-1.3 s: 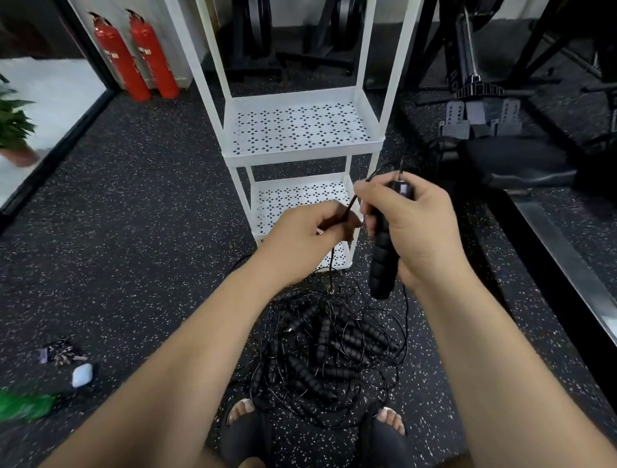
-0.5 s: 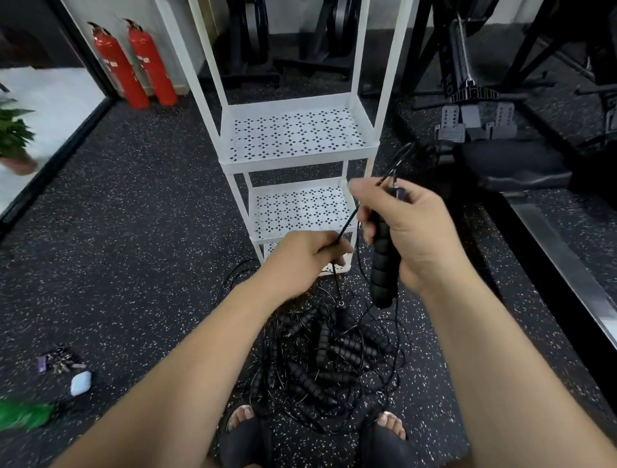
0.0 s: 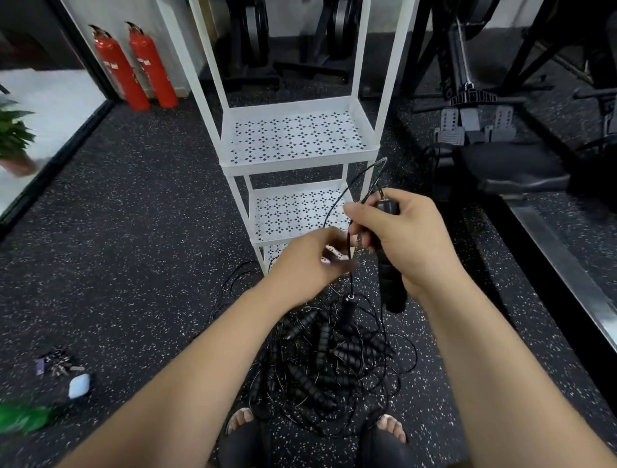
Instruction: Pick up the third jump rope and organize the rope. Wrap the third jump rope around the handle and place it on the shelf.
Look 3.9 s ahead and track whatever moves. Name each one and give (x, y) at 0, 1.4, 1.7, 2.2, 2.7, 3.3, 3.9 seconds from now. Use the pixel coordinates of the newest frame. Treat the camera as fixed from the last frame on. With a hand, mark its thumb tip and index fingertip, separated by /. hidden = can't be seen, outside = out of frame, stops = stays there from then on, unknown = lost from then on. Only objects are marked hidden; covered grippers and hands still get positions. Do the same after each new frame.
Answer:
black jump rope with foam handles: (390, 262) (359, 271) (333, 254) (329, 241) (314, 222) (313, 232) (301, 250)
left hand: (360, 262)/(353, 248) (349, 239)/(347, 255) (323, 199)/(323, 204) (311, 198)/(319, 199) (292, 183)/(305, 187) (267, 165)/(289, 166) (249, 141)/(254, 196)
right hand: (350, 209)/(366, 221) (381, 197)/(358, 205) (347, 216)/(336, 210) (336, 200)/(339, 190) (290, 251)/(331, 170) (307, 255)/(295, 239) (314, 312)/(299, 286)

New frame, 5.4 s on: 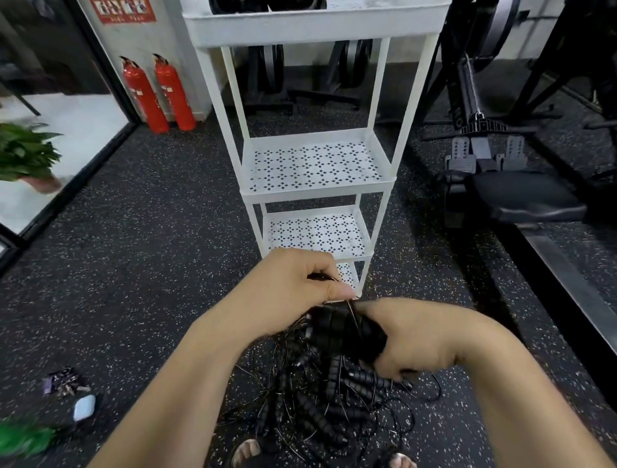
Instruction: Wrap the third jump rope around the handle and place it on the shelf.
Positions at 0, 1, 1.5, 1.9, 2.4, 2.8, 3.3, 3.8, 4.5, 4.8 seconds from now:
black jump rope with foam handles: (347, 333) (397, 223) (350, 329) (344, 279) (391, 226) (371, 298) (355, 265) (392, 242) (361, 286) (361, 239)
left hand: (357, 289)/(339, 297) (369, 274)/(367, 298) (365, 317)/(336, 308) (323, 271)/(329, 279) (354, 269)/(357, 294) (339, 273)/(326, 275) (320, 266)/(329, 273) (344, 265)/(337, 281) (323, 259)/(333, 265) (335, 254)/(335, 273)
right hand: (390, 369)/(361, 346) (388, 269)/(412, 238) (390, 362)/(361, 323) (362, 341)/(343, 285) (376, 269)/(400, 247) (395, 339)/(383, 312) (376, 326)/(358, 287) (399, 284)/(404, 250) (387, 342)/(362, 298) (368, 295)/(362, 260)

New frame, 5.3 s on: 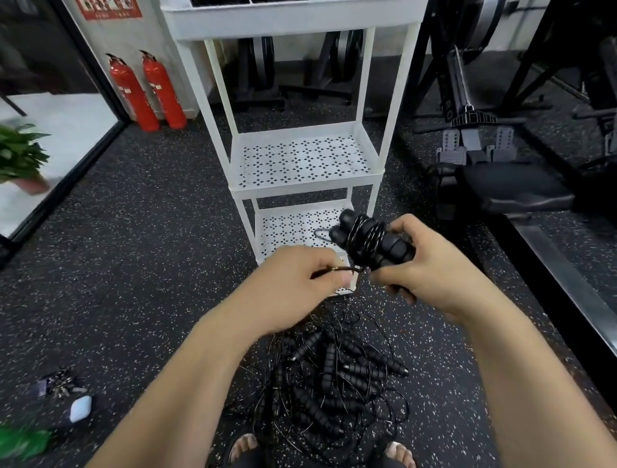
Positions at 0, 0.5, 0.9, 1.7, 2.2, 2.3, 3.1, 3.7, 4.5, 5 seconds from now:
black jump rope with foam handles: (370, 241) (332, 301) (359, 209) (337, 294) (322, 285) (329, 253) (359, 204) (380, 205) (336, 206) (353, 206)
left hand: (352, 272)/(347, 287) (315, 253)/(308, 258) (339, 246)/(354, 267) (338, 276)/(324, 281) (320, 255)/(324, 269) (313, 258)/(328, 265) (344, 252)/(337, 256) (363, 266)/(352, 249) (311, 226)/(310, 204) (321, 246)/(331, 208)
right hand: (374, 280)/(386, 244) (364, 347)/(346, 298) (364, 262)/(371, 227) (351, 331)/(355, 285) (352, 340)/(353, 284) (352, 302)/(360, 259) (363, 217)/(372, 214) (384, 203)/(393, 214) (334, 245)/(352, 233) (341, 239)/(362, 232)

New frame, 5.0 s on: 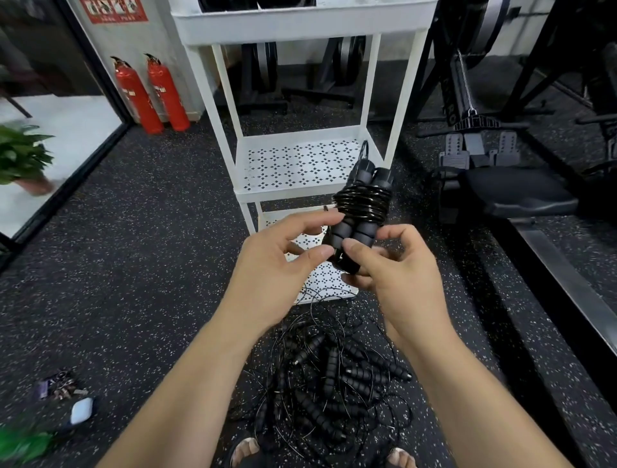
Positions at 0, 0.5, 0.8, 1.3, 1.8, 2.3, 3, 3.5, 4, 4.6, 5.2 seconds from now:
black jump rope with foam handles: (361, 210) (352, 217) (343, 222) (327, 230) (327, 230) (331, 231) (314, 247) (298, 258) (317, 233) (336, 153) outside
left hand: (328, 250)/(338, 213) (333, 244)/(335, 211) (326, 239)/(321, 207) (305, 228)/(304, 198) (305, 226)/(293, 202) (318, 232)/(312, 205) (282, 210)/(314, 238) (284, 207)/(329, 230) (285, 206)/(311, 221) (310, 114)/(310, 123) outside
right hand: (348, 243)/(369, 236) (342, 246)/(360, 243) (332, 253)/(350, 250) (316, 265)/(335, 259) (321, 257)/(337, 255) (321, 258)/(341, 251) (315, 288)/(328, 270) (305, 296)/(312, 281) (323, 270)/(340, 254) (349, 174)/(354, 178) outside

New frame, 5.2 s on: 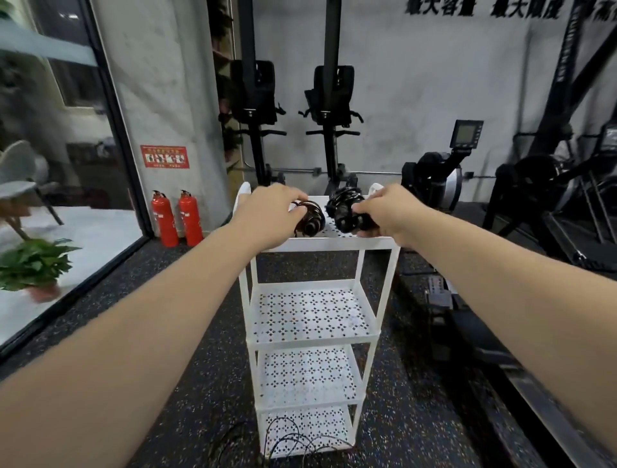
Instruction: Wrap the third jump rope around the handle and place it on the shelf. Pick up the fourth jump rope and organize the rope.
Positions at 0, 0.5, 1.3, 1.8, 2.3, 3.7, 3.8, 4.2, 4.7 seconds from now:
black jump rope with foam handles: (347, 209) (338, 216) (347, 228) hidden hidden hidden hidden hidden hidden
black jump rope with foam handles: hidden hidden outside outside outside outside (418, 464) outside (380, 434)
left hand: (302, 202)/(307, 199) (309, 221)/(308, 215) (296, 386)/(302, 383) outside outside outside outside (335, 439)/(337, 465) (338, 444)/(350, 453)
right hand: (352, 212)/(362, 210) (345, 214)/(367, 226) (377, 354)/(371, 352) outside outside outside outside outside (349, 440)/(353, 441)

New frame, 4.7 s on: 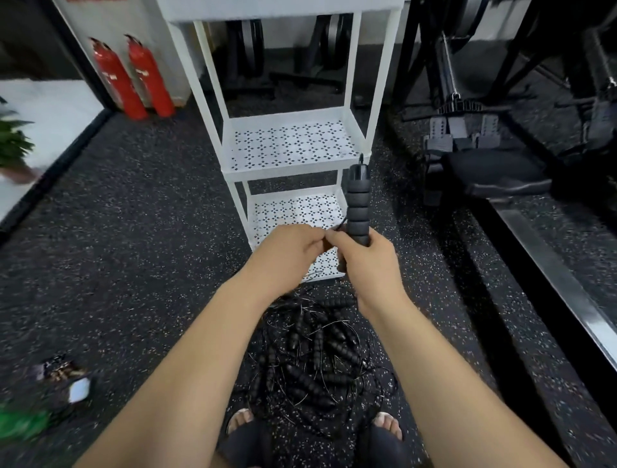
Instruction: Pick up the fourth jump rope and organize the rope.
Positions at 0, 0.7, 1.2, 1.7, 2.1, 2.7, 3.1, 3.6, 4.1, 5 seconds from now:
black jump rope with foam handles: (359, 210) (429, 181) (372, 212) (359, 205) (410, 188) (409, 194) (352, 217) (369, 207) (434, 185) (366, 208)
left hand: (320, 242)/(332, 249) (299, 281)/(295, 289) (314, 249)/(308, 263) (323, 248)/(328, 256) (310, 266)/(307, 271) (313, 251)/(309, 263) (316, 239)/(328, 240) (328, 262)/(330, 263) (310, 269)/(308, 273) (327, 236)/(334, 240)
right hand: (330, 235)/(334, 235) (383, 201)/(390, 204) (343, 235)/(346, 237) (332, 236)/(336, 236) (371, 205)/(377, 206) (370, 203)/(371, 202) (326, 236)/(332, 243) (339, 229)/(344, 231) (390, 195)/(399, 199) (338, 228)/(342, 232)

